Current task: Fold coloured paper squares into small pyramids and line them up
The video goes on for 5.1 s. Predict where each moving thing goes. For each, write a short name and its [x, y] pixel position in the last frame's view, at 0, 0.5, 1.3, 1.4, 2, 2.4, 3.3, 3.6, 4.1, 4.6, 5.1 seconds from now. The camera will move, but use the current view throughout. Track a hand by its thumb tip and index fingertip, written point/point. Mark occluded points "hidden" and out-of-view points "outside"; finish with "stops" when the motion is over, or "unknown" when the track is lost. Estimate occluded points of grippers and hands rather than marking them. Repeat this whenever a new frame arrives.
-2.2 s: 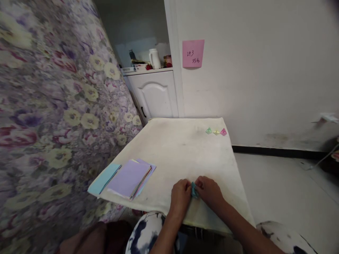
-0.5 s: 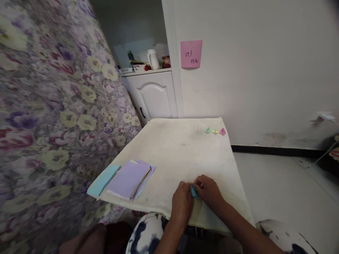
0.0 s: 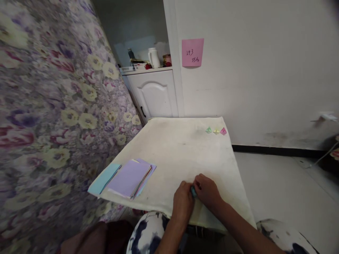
blue folded paper pyramid: [193, 191] [195, 191] [195, 190] [195, 190] [196, 189] [196, 189] [197, 193] [198, 188] [200, 188] [201, 187] [202, 187]
left hand: [190, 189]/[196, 189] [187, 191]/[192, 190] [189, 191]/[193, 190] [191, 191]/[192, 191] [192, 190]/[191, 192] [194, 191]/[191, 192] [191, 190]/[195, 191] [189, 191]/[192, 198] [191, 187]/[198, 184] [194, 188]/[199, 185] [197, 187]/[201, 188]
right hand: [197, 184]/[196, 187] [203, 189]/[201, 191] [202, 186]/[201, 185] [201, 187]/[201, 185] [200, 191]/[199, 188] [199, 190]/[199, 187] [200, 204]/[198, 189] [207, 192]/[201, 188] [208, 189]/[202, 184] [209, 187]/[203, 183] [210, 186]/[202, 182]

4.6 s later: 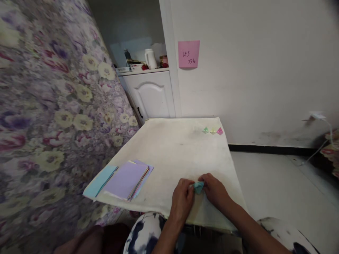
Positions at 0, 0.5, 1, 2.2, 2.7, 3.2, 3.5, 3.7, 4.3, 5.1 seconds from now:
blue folded paper pyramid: [198, 186] [200, 187] [196, 186] [199, 185] [198, 181] [198, 185] [202, 192] [192, 187] [188, 187] [190, 191]
left hand: [191, 188]/[196, 184] [194, 187]/[198, 187] [187, 186]/[192, 183] [196, 186]/[200, 186] [193, 177]/[195, 183] [198, 183]/[197, 186] [202, 192]/[200, 187] [190, 183]/[190, 190] [180, 179]/[185, 178] [185, 187]/[188, 188]
right hand: [206, 186]/[200, 183] [207, 185]/[199, 181] [202, 186]/[200, 187] [211, 177]/[206, 176] [207, 180]/[203, 176] [211, 179]/[205, 178] [209, 177]/[205, 176] [207, 174]/[204, 174] [197, 189]/[194, 186] [194, 188]/[193, 188]

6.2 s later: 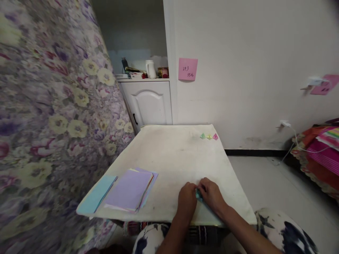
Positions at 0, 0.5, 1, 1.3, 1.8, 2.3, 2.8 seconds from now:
blue folded paper pyramid: [199, 194] [198, 191] [195, 192] [195, 191] [198, 194] [196, 194] [200, 176]
left hand: [194, 189]/[198, 192] [190, 190]/[195, 189] [190, 189]/[195, 191] [190, 190]/[195, 191] [189, 188]/[193, 189] stops
right hand: [201, 187]/[200, 190] [200, 193]/[202, 193] [200, 188]/[199, 190] [200, 189]/[197, 190] [212, 183]/[210, 187] [203, 189]/[201, 192] [202, 178]/[206, 181]

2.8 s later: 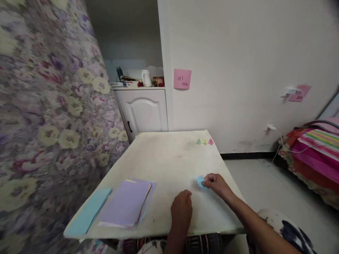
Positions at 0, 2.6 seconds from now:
blue folded paper pyramid: [201, 182] [191, 144]
left hand: [188, 196]/[192, 196] [178, 190]/[182, 190]
right hand: [203, 184]/[207, 187] [206, 197]/[204, 199]

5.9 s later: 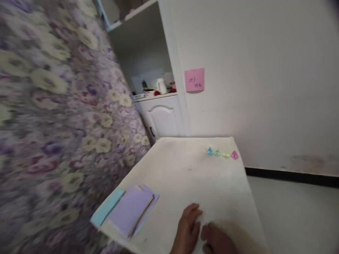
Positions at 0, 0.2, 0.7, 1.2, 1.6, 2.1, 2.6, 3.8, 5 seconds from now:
purple paper square: [131, 210] [131, 210] [131, 210] [131, 210] [131, 211] [124, 212] [191, 233] [196, 224] [201, 229]
left hand: [196, 225]/[203, 213] outside/[195, 249] [137, 229]/[137, 216] [135, 231]/[137, 224] [133, 231]/[135, 226] [123, 225]/[129, 223] outside [180, 219]/[182, 220] [188, 226]/[189, 227]
right hand: [210, 249]/[202, 242] [212, 253]/[204, 247] [211, 252]/[207, 250] [211, 250]/[207, 249] [210, 250]/[207, 249] [210, 250]/[207, 249] [205, 218]/[195, 230] [207, 227]/[202, 218] [214, 223]/[218, 200]

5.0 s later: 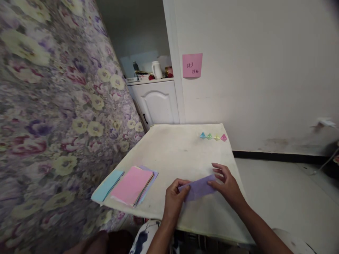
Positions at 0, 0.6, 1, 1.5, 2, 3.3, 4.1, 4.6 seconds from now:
purple paper square: [199, 188] [199, 186] [198, 189] [209, 205] [202, 189] [198, 175] [192, 166] [194, 169]
left hand: [189, 186]/[189, 188] [187, 183]/[187, 181] [189, 185]/[188, 183] [197, 190]/[196, 186] [196, 188]/[194, 193] [190, 181]/[195, 182] [198, 166]/[196, 164] [200, 170]/[199, 169]
right hand: [210, 182]/[212, 167] [207, 182]/[205, 181] [206, 186]/[206, 183] [203, 196]/[201, 194] [205, 184]/[205, 184] [206, 177]/[204, 174] [212, 168]/[211, 165] [210, 176]/[204, 172]

